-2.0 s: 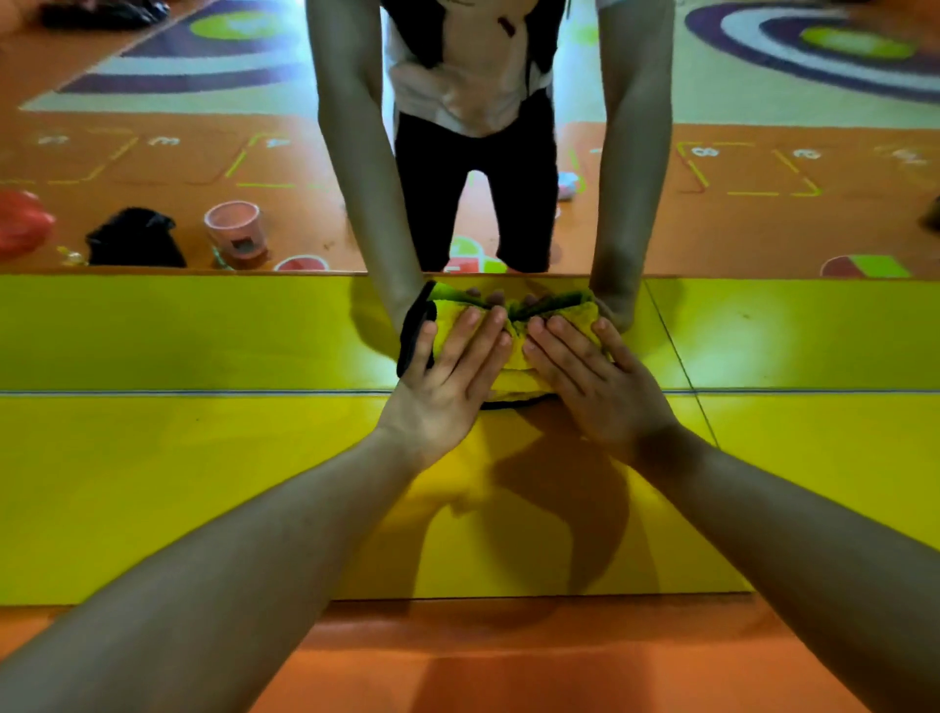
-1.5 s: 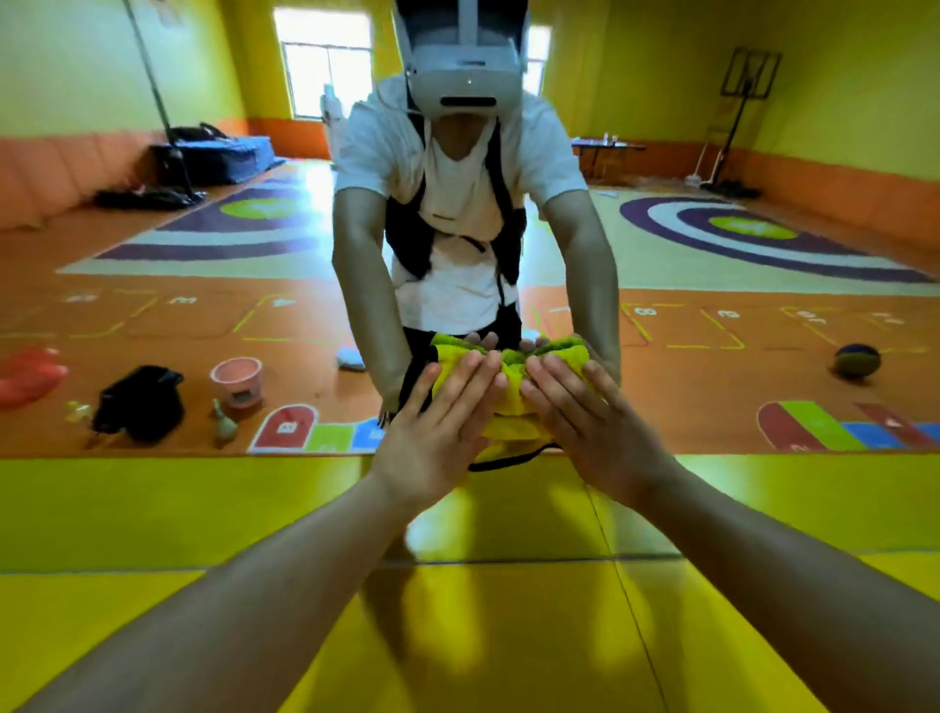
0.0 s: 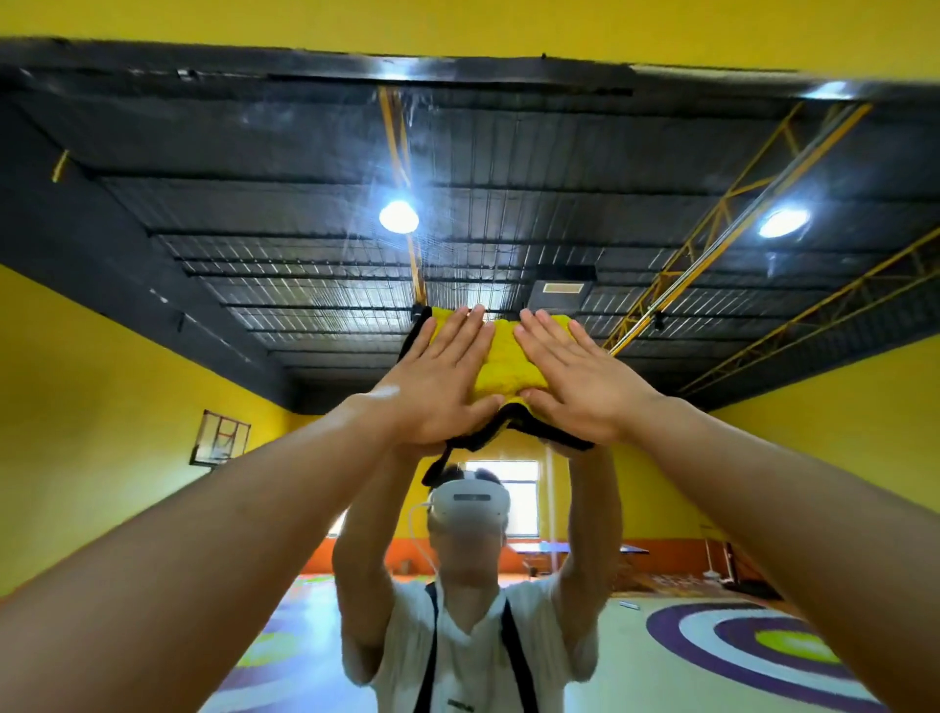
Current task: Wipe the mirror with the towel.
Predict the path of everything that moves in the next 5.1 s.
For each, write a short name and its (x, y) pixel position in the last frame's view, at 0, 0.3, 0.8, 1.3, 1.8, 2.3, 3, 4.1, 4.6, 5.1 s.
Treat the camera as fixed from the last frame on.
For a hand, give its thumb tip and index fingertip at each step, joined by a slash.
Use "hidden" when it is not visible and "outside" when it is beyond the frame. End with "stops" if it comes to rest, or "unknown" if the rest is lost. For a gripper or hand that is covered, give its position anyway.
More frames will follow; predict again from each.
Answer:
yellow towel with black trim: (502, 368) (496, 385) (598, 379) (615, 473) (643, 668) outside outside outside outside outside
left hand: (497, 385)/(485, 320) (488, 351)/(476, 310) (589, 348)/(572, 304) (606, 455)/(586, 404) (627, 638)/(605, 564) outside outside outside outside (773, 705)/(720, 616)
right hand: (524, 385)/(521, 324) (504, 354)/(518, 315) (613, 354)/(612, 311) (633, 457)/(639, 404) (663, 638)/(665, 572) outside outside outside outside outside/(777, 629)

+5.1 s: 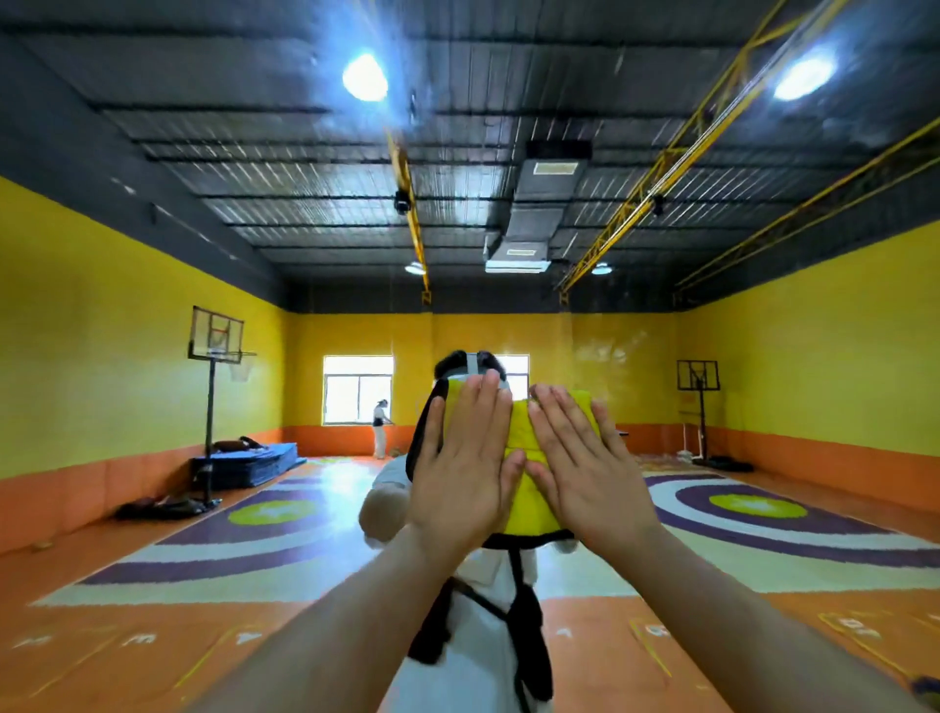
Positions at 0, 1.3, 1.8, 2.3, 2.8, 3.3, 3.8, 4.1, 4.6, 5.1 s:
yellow towel with black trim: (520, 459) (596, 202) (594, 239) (600, 366) (604, 531) (610, 690) outside outside outside outside
left hand: (515, 436)/(496, 381) (588, 162)/(572, 126) (583, 222)/(567, 173) (589, 350)/(577, 298) (589, 528)/(577, 470) (595, 698)/(579, 626) outside outside outside outside
right hand: (533, 444)/(543, 390) (617, 144)/(615, 125) (610, 219)/(620, 172) (617, 347)/(627, 294) (619, 525)/(626, 467) (616, 703)/(622, 629) outside outside outside outside

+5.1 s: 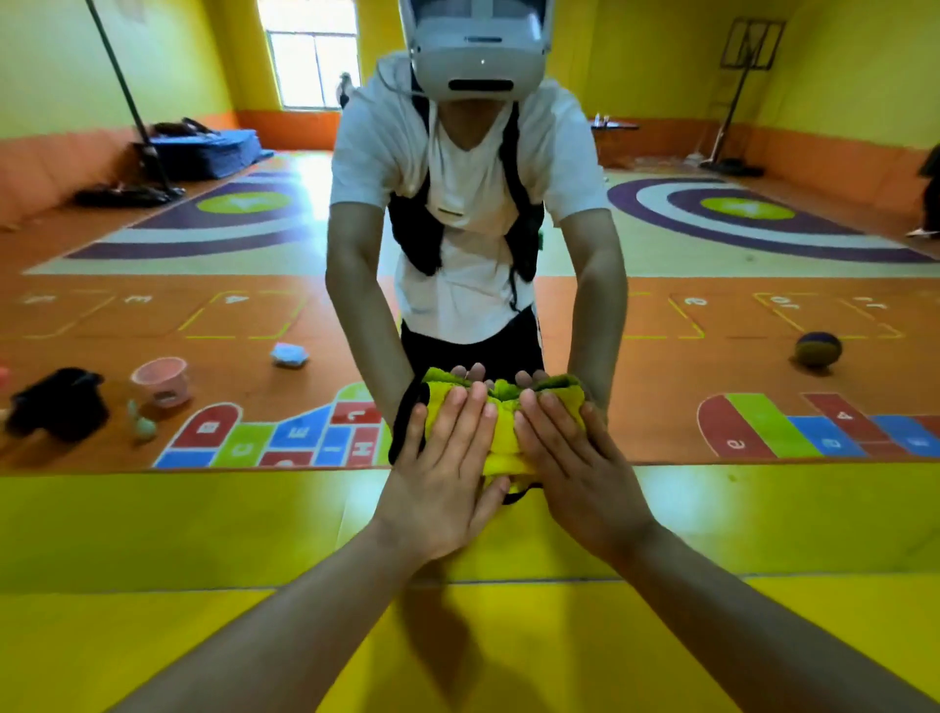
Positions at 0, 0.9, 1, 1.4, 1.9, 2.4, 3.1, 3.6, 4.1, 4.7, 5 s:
yellow towel with black trim: (502, 438) hidden hidden hidden hidden hidden outside outside (701, 261) (602, 499) (602, 544)

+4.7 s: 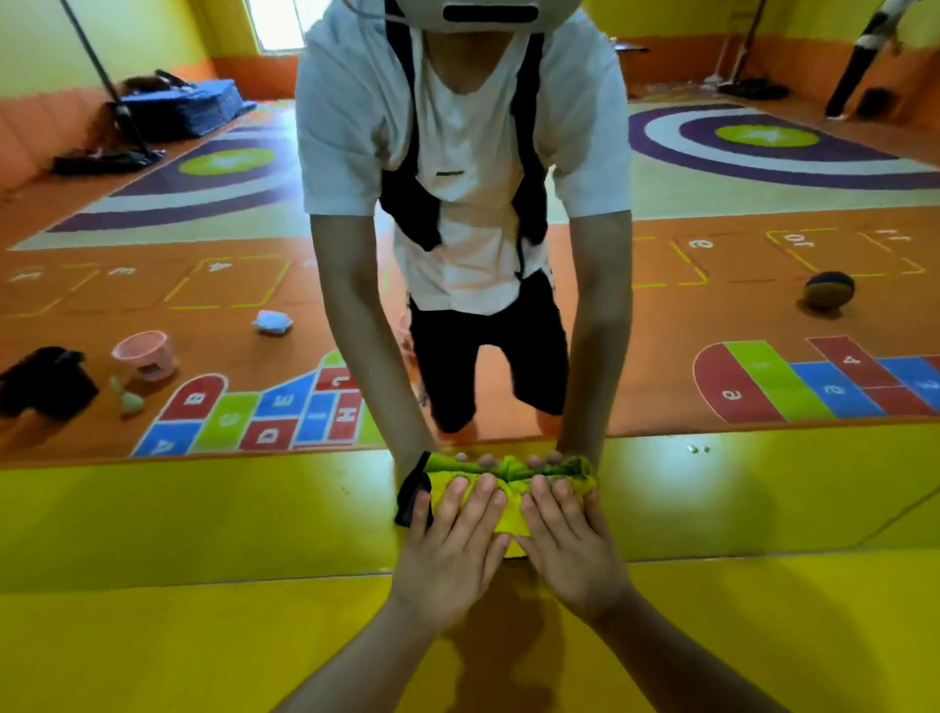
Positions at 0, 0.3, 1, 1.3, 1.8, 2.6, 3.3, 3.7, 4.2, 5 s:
yellow towel with black trim: (508, 509) (518, 551) (627, 509) (709, 312) hidden hidden hidden hidden hidden outside
left hand: (508, 537)/(493, 485) (492, 570)/(501, 530) (602, 506)/(607, 458) (666, 325)/(678, 226) unknown
right hand: (515, 529)/(524, 486) (558, 568)/(534, 534) (686, 499)/(650, 465) (804, 316)/(764, 231) unknown

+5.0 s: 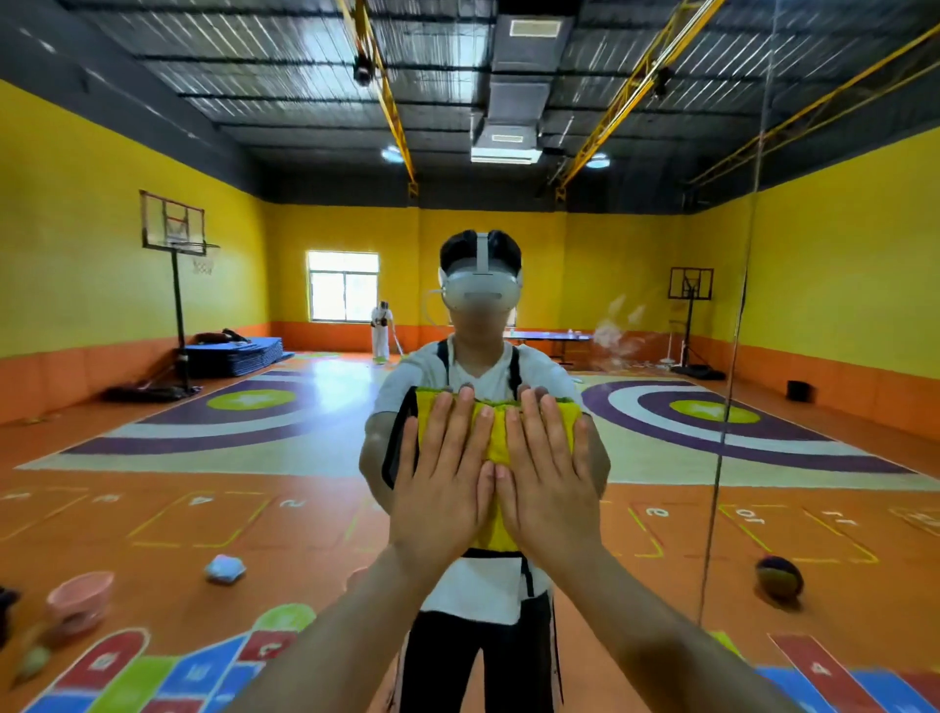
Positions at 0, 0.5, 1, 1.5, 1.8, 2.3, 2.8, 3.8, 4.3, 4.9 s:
yellow towel with black trim: (496, 470) (490, 646) outside outside outside outside (583, 468) (655, 72) (683, 110) (659, 322)
left hand: (486, 461)/(478, 409) (480, 645)/(474, 588) outside outside outside outside/(533, 655) (592, 460)/(563, 398) (675, 28)/outside (699, 83)/(675, 16) (655, 316)/(641, 250)
right hand: (505, 461)/(520, 407) (491, 663)/(505, 596) outside outside outside outside/(569, 662) (610, 472)/(603, 413) (687, 73)/outside (715, 86)/(728, 31) (680, 317)/(695, 262)

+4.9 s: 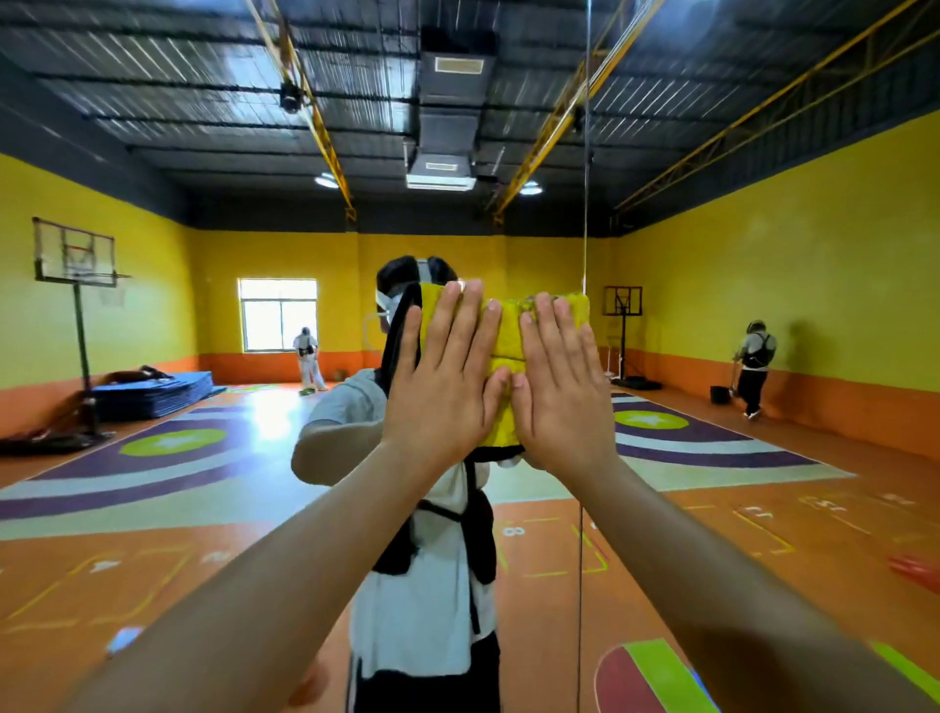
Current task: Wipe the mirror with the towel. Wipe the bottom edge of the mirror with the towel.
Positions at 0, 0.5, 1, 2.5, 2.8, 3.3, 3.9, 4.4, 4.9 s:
yellow towel with black trim: (505, 370) (503, 571) outside outside outside outside outside outside outside
left hand: (501, 365)/(483, 301) (504, 597)/(499, 539) outside outside outside outside outside outside outside
right hand: (523, 365)/(535, 310) (518, 586)/(526, 530) outside outside outside outside outside outside outside

